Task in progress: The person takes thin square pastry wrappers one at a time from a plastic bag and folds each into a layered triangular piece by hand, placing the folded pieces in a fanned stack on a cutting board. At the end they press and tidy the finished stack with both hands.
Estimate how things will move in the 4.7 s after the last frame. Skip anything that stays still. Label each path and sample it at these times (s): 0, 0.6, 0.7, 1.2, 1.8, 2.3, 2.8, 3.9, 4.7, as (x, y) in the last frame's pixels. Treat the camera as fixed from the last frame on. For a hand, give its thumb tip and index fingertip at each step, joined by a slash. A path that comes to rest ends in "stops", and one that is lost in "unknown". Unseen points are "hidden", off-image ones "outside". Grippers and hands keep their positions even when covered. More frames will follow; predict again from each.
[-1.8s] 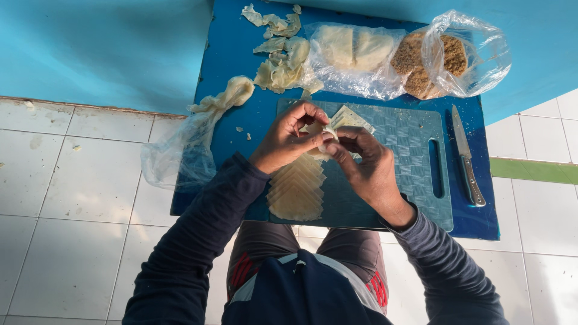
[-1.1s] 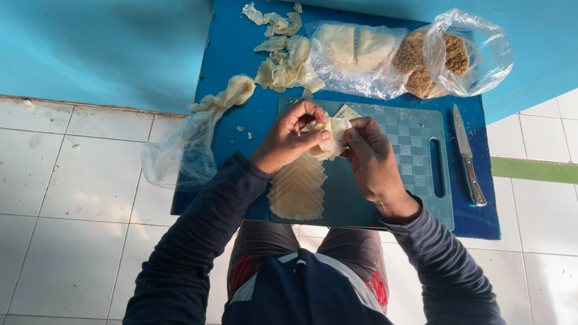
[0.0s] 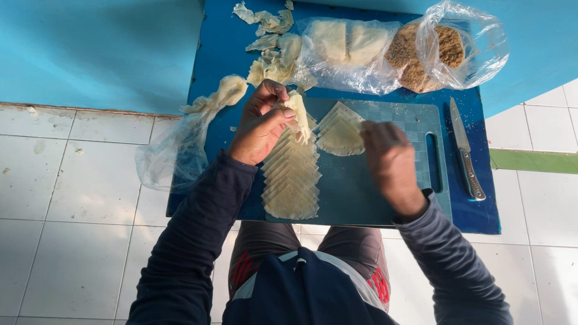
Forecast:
bunch of thin pastry wrappers: (297, 116) (300, 118) (300, 118) (311, 130) (316, 142) (307, 133) (301, 126) (318, 138) (319, 146)
thin pastry wrapper: hidden hidden hidden hidden (334, 139) (381, 129) (346, 146) hidden hidden
left hand: (289, 114)/(281, 98) (295, 117)/(284, 101) (296, 117)/(285, 101) (310, 131)/(304, 115) (319, 139)/(316, 127) (305, 129)/(298, 118) (296, 121)/(288, 109) (313, 141)/(315, 125) (326, 144)/(320, 130)
right hand: (367, 134)/(367, 126) (342, 166)/(335, 145) (341, 167)/(334, 146) (335, 154)/(343, 132) (336, 144)/(333, 137) (397, 127)/(391, 121) (352, 162)/(345, 140) (330, 162)/(342, 136) (332, 153)/(331, 147)

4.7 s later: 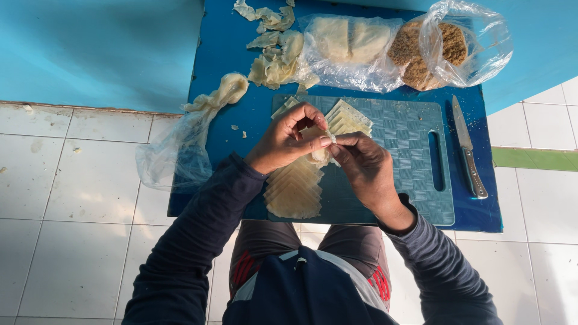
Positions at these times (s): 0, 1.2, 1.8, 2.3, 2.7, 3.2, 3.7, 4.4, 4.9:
bunch of thin pastry wrappers: (321, 144) (317, 145) (304, 129) (302, 126) (303, 127) (315, 142) (320, 148) (321, 147) (308, 129)
thin pastry wrapper: hidden (340, 140) (394, 130) (348, 150) (343, 151) (341, 156) hidden hidden hidden
left hand: (328, 142)/(321, 128) (321, 142)/(319, 129) (298, 129)/(291, 113) (297, 125)/(289, 110) (300, 127)/(291, 112) (316, 141)/(312, 126) (322, 156)/(325, 135) (316, 146)/(315, 127) (304, 129)/(297, 110)
right hand: (334, 151)/(332, 145) (351, 140)/(352, 136) (404, 123)/(405, 118) (343, 172)/(338, 153) (337, 178)/(332, 156) (335, 168)/(348, 141) (331, 168)/(338, 153) (363, 149)/(359, 143) (352, 157)/(350, 152)

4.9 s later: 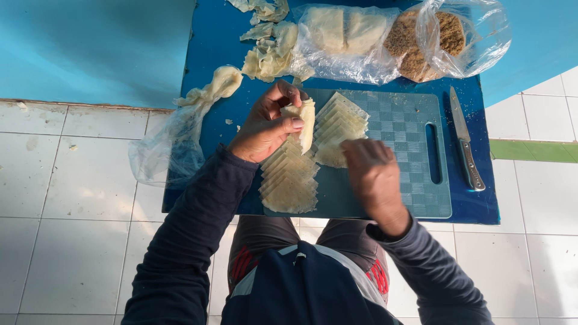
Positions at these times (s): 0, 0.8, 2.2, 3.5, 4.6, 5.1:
bunch of thin pastry wrappers: (303, 123) (308, 126) (303, 121) (322, 134) (323, 143) (324, 137)
thin pastry wrapper: hidden hidden hidden hidden (337, 152) (365, 135)
left hand: (300, 123)/(292, 103) (307, 129)/(299, 108) (303, 121)/(298, 99) (315, 137)/(324, 118) (321, 147)/(323, 134) (308, 137)/(306, 122)
right hand: (349, 151)/(346, 146) (332, 173)/(331, 154) (351, 164)/(346, 151) (320, 153)/(337, 131) (339, 144)/(341, 139) (387, 134)/(384, 130)

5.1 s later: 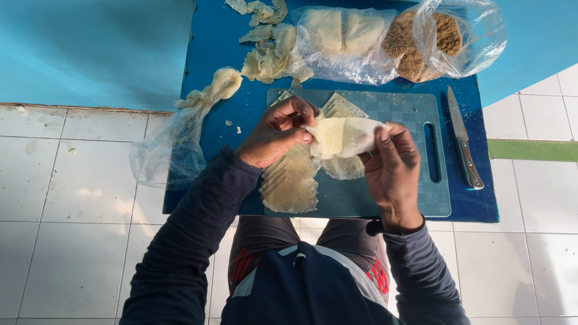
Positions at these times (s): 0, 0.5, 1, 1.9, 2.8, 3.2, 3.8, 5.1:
bunch of thin pastry wrappers: (323, 137) (307, 125) (306, 123) (321, 140) (305, 127) (306, 127) (316, 134) (320, 148)
thin pastry wrapper: (364, 135) (377, 139) (344, 161) (338, 166) hidden hidden hidden hidden
left hand: (308, 137)/(306, 122) (299, 127)/(294, 111) (298, 125)/(292, 107) (318, 143)/(318, 127) (302, 127)/(299, 109) (304, 126)/(299, 109) (311, 135)/(308, 119) (317, 139)/(314, 130)
right hand: (386, 133)/(382, 129) (374, 146)/(378, 142) (333, 179)/(331, 165) (321, 157)/(331, 139) (365, 165)/(362, 158) (340, 187)/(335, 171) (325, 183)/(339, 160) (334, 161)/(331, 150)

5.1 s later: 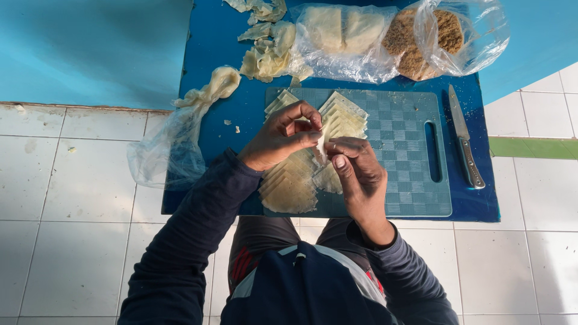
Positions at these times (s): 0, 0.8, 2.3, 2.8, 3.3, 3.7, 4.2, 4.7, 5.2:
bunch of thin pastry wrappers: (320, 147) (323, 152) (332, 146) (329, 145) (323, 149) (321, 145) (323, 145) (306, 130) (304, 130)
thin pastry wrapper: hidden hidden hidden hidden (340, 144) (344, 141) (361, 146) (400, 154) (348, 172)
left hand: (316, 138)/(314, 129) (320, 148)/(322, 135) (326, 162)/(328, 157) (327, 160)/(322, 148) (323, 148)/(315, 136) (322, 145)/(314, 133) (315, 136)/(308, 124) (297, 122)/(291, 109) (299, 121)/(290, 109)
right hand: (334, 161)/(331, 150) (317, 169)/(335, 150) (338, 158)/(340, 151) (333, 163)/(337, 155) (349, 152)/(350, 148) (372, 145)/(353, 137) (368, 152)/(369, 142) (397, 154)/(402, 147) (340, 188)/(341, 175)

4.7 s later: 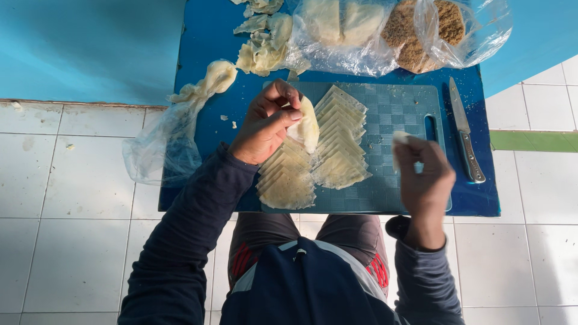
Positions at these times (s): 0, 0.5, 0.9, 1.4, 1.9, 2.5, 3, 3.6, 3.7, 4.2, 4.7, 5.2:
bunch of thin pastry wrappers: (304, 125) (302, 125) (303, 125) (316, 136) (326, 146) (326, 149) (328, 147) (324, 151) (324, 151) (325, 153) (325, 155) (311, 145)
thin pastry wrapper: (399, 149) (346, 167) (341, 172) (330, 181) stops
left hand: (295, 117)/(289, 104) (297, 116)/(288, 104) (298, 116)/(290, 103) (315, 131)/(309, 121) (326, 151)/(332, 124) (325, 149)/(332, 123) (323, 147)/(328, 124) (322, 144)/(325, 129) (324, 144)/(326, 128) (325, 152)/(330, 132) (323, 161)/(325, 142) (306, 141)/(299, 119)
right hand: (396, 149)/(402, 141) (339, 183)/(339, 170) (335, 192)/(331, 177) (326, 188)/(345, 163) (340, 156)/(341, 149) (335, 162)/(342, 156) (334, 167)/(345, 153) (332, 167)/(342, 154) (338, 164)/(345, 150) (341, 158)/(343, 153) (340, 157)/(343, 153) (377, 145)/(373, 141)

